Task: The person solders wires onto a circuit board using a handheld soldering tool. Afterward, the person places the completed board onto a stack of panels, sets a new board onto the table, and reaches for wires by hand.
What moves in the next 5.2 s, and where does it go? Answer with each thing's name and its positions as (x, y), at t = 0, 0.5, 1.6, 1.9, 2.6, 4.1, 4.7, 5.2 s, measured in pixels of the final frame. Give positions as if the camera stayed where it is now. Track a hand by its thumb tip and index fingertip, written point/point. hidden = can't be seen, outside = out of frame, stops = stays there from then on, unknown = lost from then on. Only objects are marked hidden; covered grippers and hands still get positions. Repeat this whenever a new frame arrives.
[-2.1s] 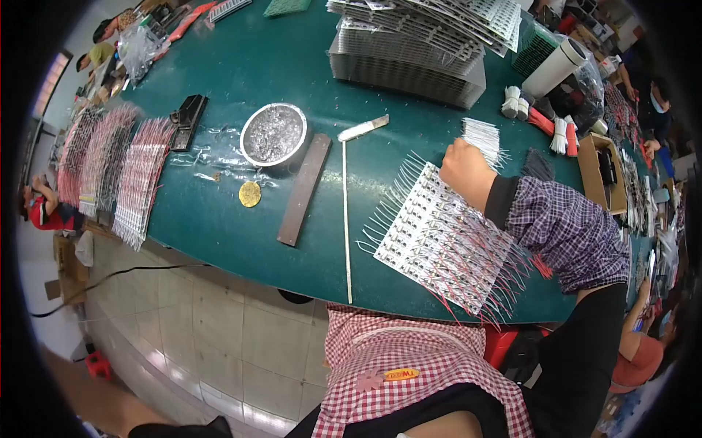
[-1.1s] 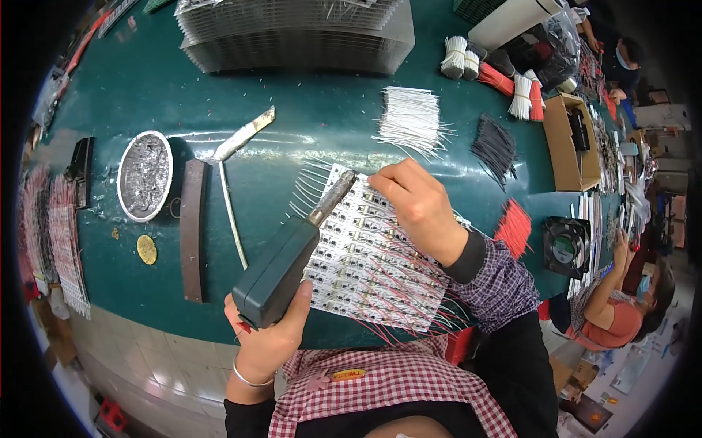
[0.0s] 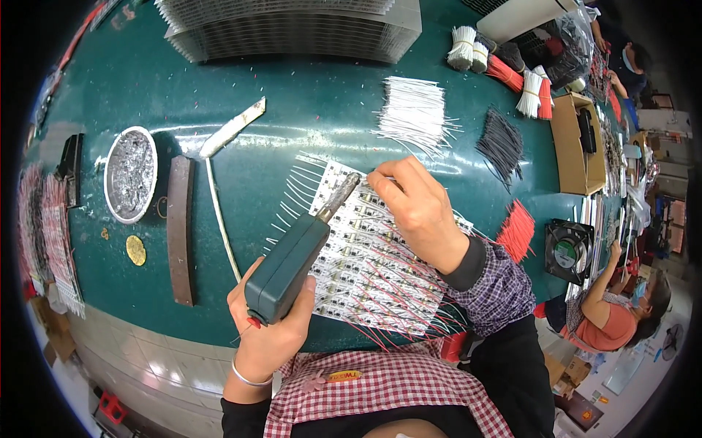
dark green soldering gun: (292, 261) (279, 267) (290, 276) (284, 278) (281, 280) (278, 293) (280, 298) (286, 296)
small bunch of white wires: (365, 175) (366, 174) (362, 190) (361, 191) (361, 192) (364, 202) (362, 212) (361, 211)
left hand: (310, 284)/(301, 274) (306, 289)/(292, 277) (305, 296)/(298, 285) (302, 297)/(294, 288) (300, 296)/(294, 287) (299, 307)/(291, 297) (301, 313)/(290, 302) (304, 313)/(295, 305)
right hand: (391, 194)/(376, 178) (392, 195)/(377, 178) (389, 206)/(372, 190) (389, 206)/(371, 189) (387, 206)/(372, 189) (389, 218)/(376, 201) (390, 227)/(374, 212) (393, 226)/(372, 210)

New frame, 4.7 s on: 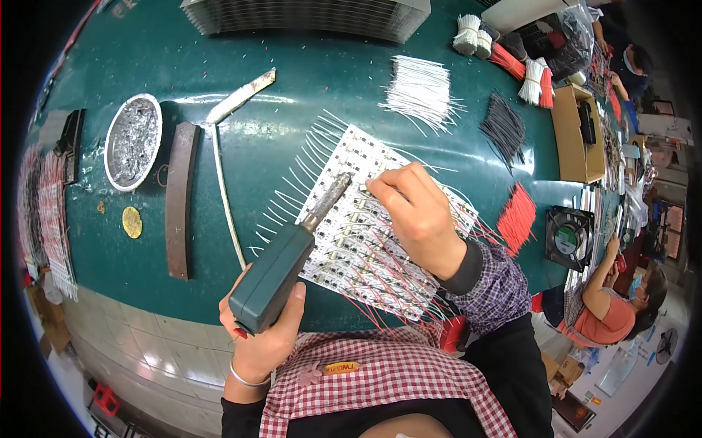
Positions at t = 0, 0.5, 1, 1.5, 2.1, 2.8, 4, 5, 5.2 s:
dark green soldering gun: (278, 270) (283, 269) (280, 269) (283, 265) (273, 269) (282, 265) (114, 256) (285, 270) (285, 271)
left hand: (298, 287)/(287, 275) (301, 287)/(293, 278) (298, 287)/(291, 280) (300, 285)/(292, 274) (295, 287)/(283, 273) (300, 284)/(291, 274) (146, 263)/(126, 251) (303, 288)/(294, 279) (301, 287)/(293, 279)

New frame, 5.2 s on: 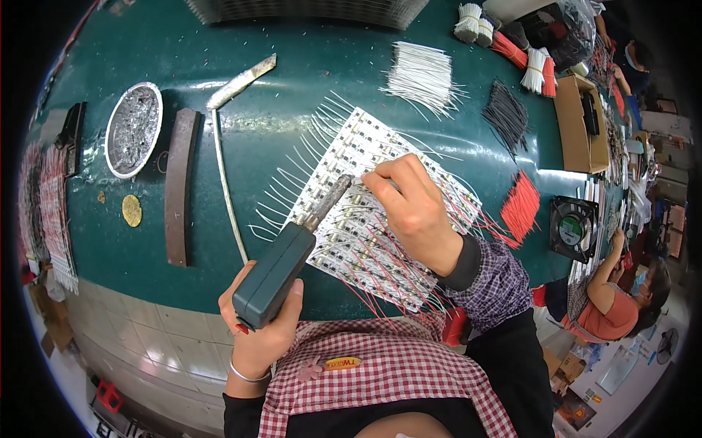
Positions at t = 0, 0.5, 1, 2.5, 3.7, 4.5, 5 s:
dark green soldering gun: (279, 268) (265, 274) (269, 277) (271, 276) (260, 275) (254, 277) (260, 276)
small bunch of white wires: (360, 180) (364, 180) (359, 189) hidden (352, 182) (343, 182) (342, 180)
left hand: (294, 284)/(286, 276) (288, 286)/(275, 269) (290, 291)/(276, 272) (289, 289)/(278, 276) (282, 289)/(267, 272) (276, 291)/(263, 274) (278, 290)/(269, 277)

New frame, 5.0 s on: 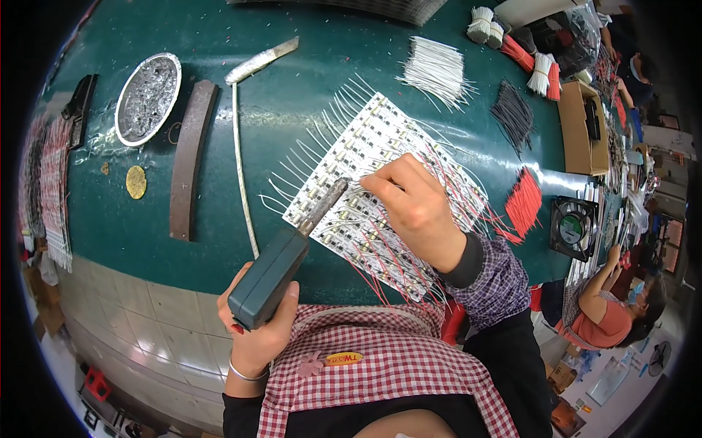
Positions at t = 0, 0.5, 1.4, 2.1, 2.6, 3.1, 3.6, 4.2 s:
dark green soldering gun: (274, 270) (268, 272) (259, 278) (260, 277) (244, 282) (245, 285) (256, 288) (256, 288)
small bunch of white wires: (358, 183) (356, 183) (344, 190) (340, 188) (336, 187) (335, 199) (338, 199) (344, 197)
left hand: (291, 284)/(283, 272) (286, 286)/(278, 275) (279, 290)/(266, 275) (276, 292)/(267, 279) (270, 298)/(253, 276) (270, 296)/(257, 283) (275, 300)/(263, 287) (278, 302)/(267, 291)
right hand: (387, 196)/(372, 183) (382, 196)/(366, 180) (371, 201)/(354, 188) (364, 206)/(352, 186) (362, 205)/(348, 185) (363, 206)/(347, 198) (367, 209)/(350, 198) (372, 215)/(356, 199)

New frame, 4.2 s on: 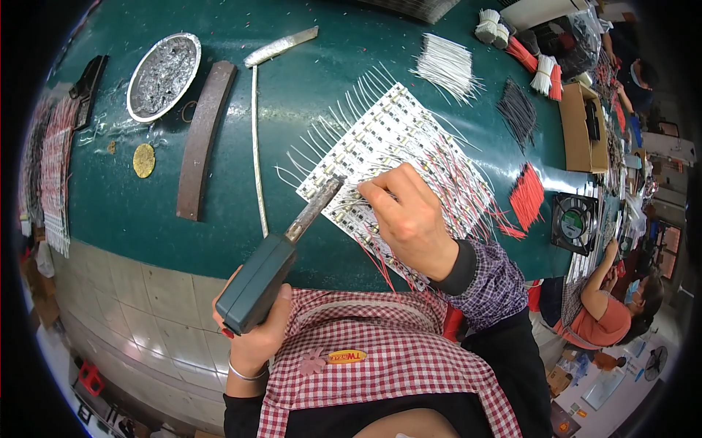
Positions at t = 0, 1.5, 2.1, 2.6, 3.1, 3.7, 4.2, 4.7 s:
dark green soldering gun: (262, 276) (282, 280) (281, 283) (291, 283) (299, 281) (282, 287) (256, 270) (209, 223)
white circuit board panel with wires: (396, 186) (396, 186) (396, 186) (396, 186) (396, 186) (396, 186) (396, 186) (425, 201)
small bunch of white wires: (355, 187) (368, 193) (375, 201) (379, 197) (381, 198) hidden hidden hidden
left hand: (284, 291)/(273, 279) (299, 293)/(292, 283) (304, 295)/(290, 277) (311, 295)/(300, 279) (317, 297)/(309, 282) (310, 298)/(296, 281) (284, 284)/(268, 260) (259, 287)/(235, 279)
right hand: (381, 207)/(367, 189) (393, 210)/(382, 196) (402, 208)/(387, 200) (406, 210)/(391, 196) (412, 206)/(392, 195) (413, 211)/(396, 200) (474, 105)/(472, 93) (341, 259)/(331, 213)

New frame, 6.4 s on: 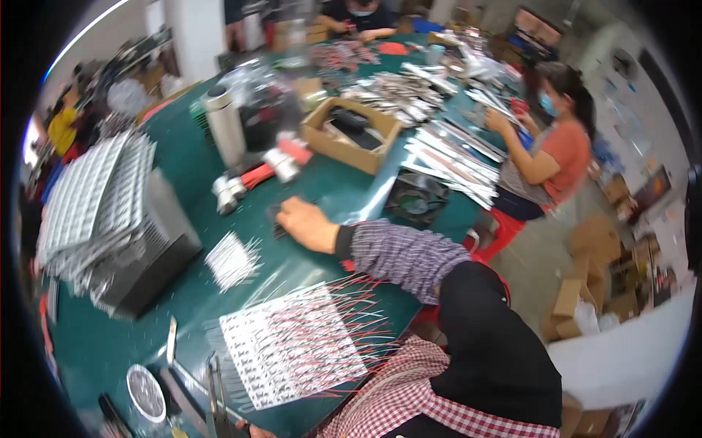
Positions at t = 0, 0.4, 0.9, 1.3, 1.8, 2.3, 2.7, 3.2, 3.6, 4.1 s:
dark green soldering gun: (222, 416) (210, 374) outside outside (231, 402) (235, 384) (237, 378) (235, 383) (236, 394) (239, 390)
small bunch of black wires: hidden (274, 216) (274, 212) (260, 246) (245, 313) (249, 316) (248, 316) (249, 316) (248, 322) (251, 325)
left hand: (269, 434)/(259, 423) (233, 423)/(220, 420) (251, 432)/(227, 429) (252, 437)/(224, 432) (253, 404)/(239, 402) (251, 388)/(242, 387) (252, 384)/(244, 382) (254, 388)/(243, 387) (256, 398)/(234, 391) (256, 394)/(248, 394)
right hand: (290, 225)/(289, 221) (280, 225)/(278, 221) (291, 238)/(287, 235) (280, 259)/(277, 258) (258, 311)/(251, 311) (269, 315)/(253, 312) (268, 316)/(253, 313) (269, 316)/(254, 312) (267, 320)/(251, 315) (271, 325)/(255, 320)

